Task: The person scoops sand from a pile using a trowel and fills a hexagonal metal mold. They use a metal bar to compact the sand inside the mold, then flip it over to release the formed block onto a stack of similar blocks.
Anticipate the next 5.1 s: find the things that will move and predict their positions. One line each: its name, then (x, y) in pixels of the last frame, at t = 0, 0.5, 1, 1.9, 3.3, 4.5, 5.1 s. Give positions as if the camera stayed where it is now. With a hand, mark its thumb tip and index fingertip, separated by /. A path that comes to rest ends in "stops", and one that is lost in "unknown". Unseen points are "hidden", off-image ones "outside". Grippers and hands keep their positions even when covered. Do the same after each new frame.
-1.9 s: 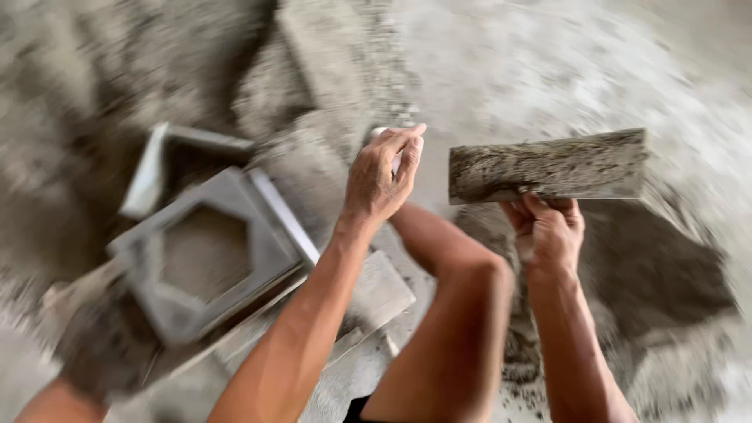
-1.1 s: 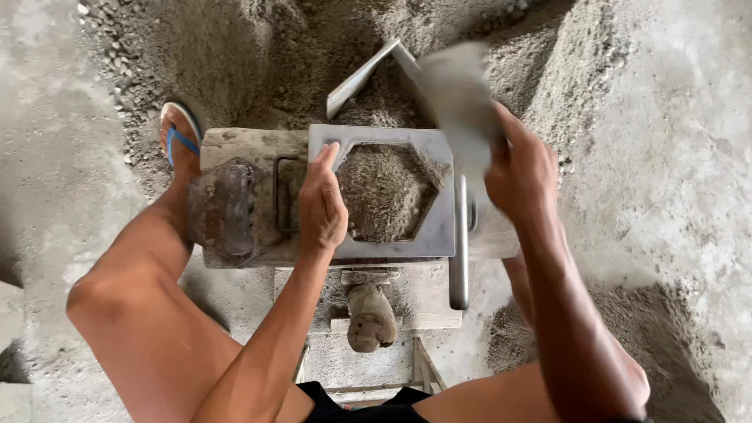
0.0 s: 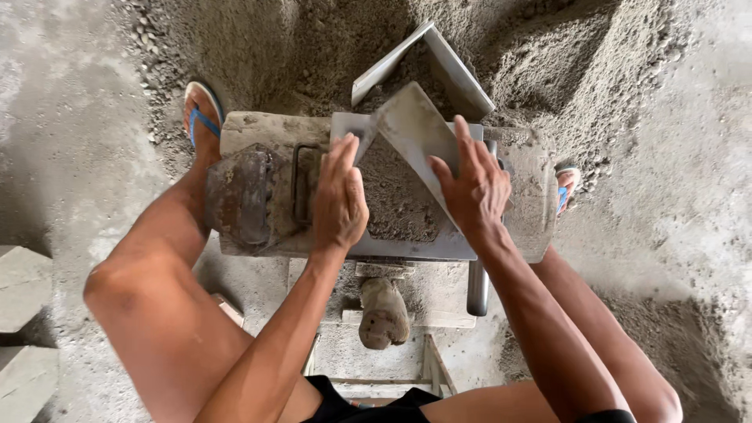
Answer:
flat metal trowel plate: (425, 141) (488, 155) (348, 220) (532, 191) hidden hidden hidden
hexagonal metal press lid: (248, 197) (248, 197) (248, 197) (248, 197) (248, 197) (325, 163) (420, 200)
left hand: (354, 178)/(359, 146) (343, 178)/(352, 144) (282, 200)/(295, 164) (423, 192)/(428, 159) (342, 183)/(332, 160) (338, 197)/(315, 154) (433, 224)/(425, 195)
right hand: (434, 166)/(462, 127) (502, 178)/(519, 154) (354, 237)/(373, 212) (534, 197)/(534, 209) (396, 205)/(388, 176) (354, 193)/(338, 154) (446, 224)/(445, 193)

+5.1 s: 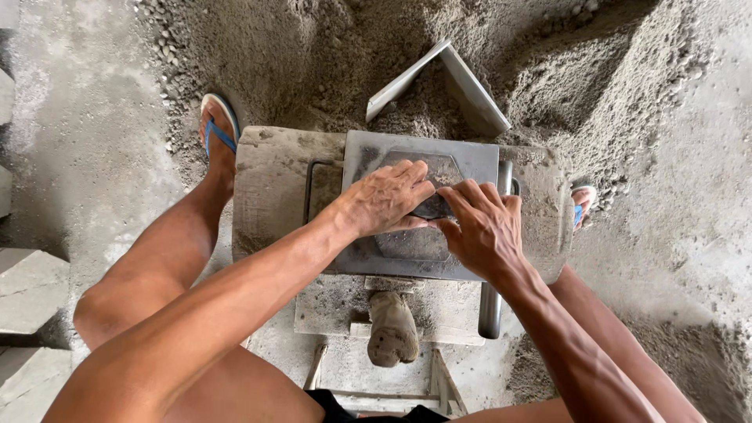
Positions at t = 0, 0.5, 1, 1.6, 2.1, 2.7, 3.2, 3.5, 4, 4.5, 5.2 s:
metal bar: (496, 250) (496, 250) (498, 252) (569, 213) (498, 201) (541, 193) (438, 264) (434, 267) (449, 251) (455, 240) (437, 270)
left hand: (428, 229)/(422, 200) (432, 225)/(423, 196) (453, 247)/(456, 175) (460, 247)/(454, 174) (402, 284)/(377, 189) (403, 284)/(375, 190) (409, 279)/(380, 186) (416, 282)/(386, 183) (411, 279)/(382, 188) (408, 256)/(383, 176) (412, 261)/(389, 181)
right hand: (441, 229)/(441, 199) (441, 221)/(441, 195) (519, 245)/(520, 245) (568, 222)/(571, 196) (509, 184)/(475, 195) (534, 253)/(503, 224) (410, 256)/(422, 276) (415, 253)/(423, 282) (440, 253)/(442, 265) (449, 253)/(447, 263) (431, 256)/(430, 284)

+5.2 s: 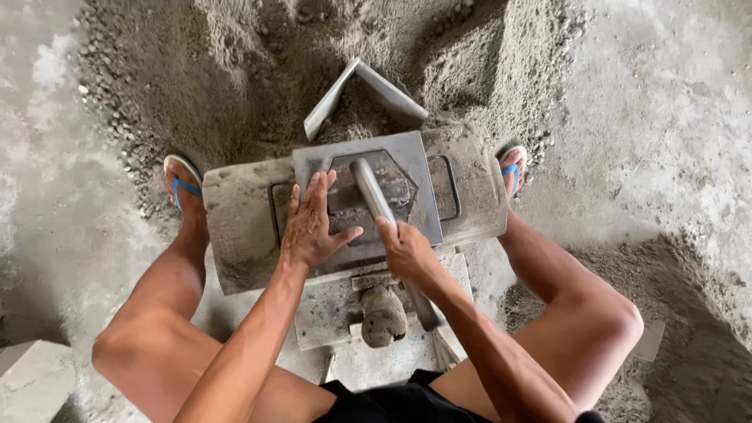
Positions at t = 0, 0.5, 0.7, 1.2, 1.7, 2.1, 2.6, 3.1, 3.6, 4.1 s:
hexagonal metal mold: (367, 200) (367, 200) (367, 200) (367, 200) (370, 225) (361, 187) (395, 336) (389, 300) (384, 314) (384, 314)
hexagonal metal press lid: (368, 197) (368, 197) (368, 197) (368, 197) (369, 224) (361, 185) (395, 341) (394, 350) (394, 335) (391, 341)
metal bar: (394, 243) (448, 226) (501, 192) (502, 182) (497, 191) stops
left hand: (366, 238)/(329, 179) (397, 204)/(377, 169) (480, 175)/(482, 175) (385, 134)/(391, 129) (278, 205)/(285, 225) (273, 163)/(278, 183) (300, 316)/(306, 336) (319, 295)/(325, 303) (403, 356)/(385, 322) (408, 372)/(394, 334)
right hand: (379, 229)/(387, 254) (438, 211)/(440, 236) (492, 189)/(508, 202) (497, 189)/(518, 175) (435, 174)/(435, 171) (429, 143)/(427, 142) (470, 279)/(466, 278) (445, 272)/(445, 272) (413, 357)/(407, 327) (408, 359)/(402, 335)

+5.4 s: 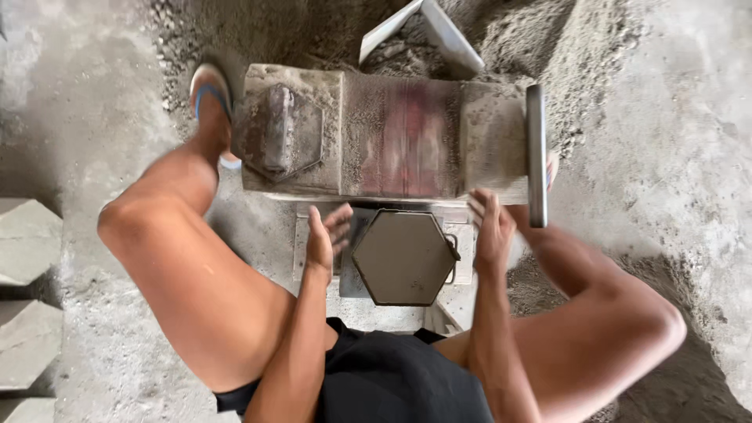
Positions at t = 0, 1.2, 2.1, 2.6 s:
hexagonal sand block: (403, 257) outside outside (103, 145)

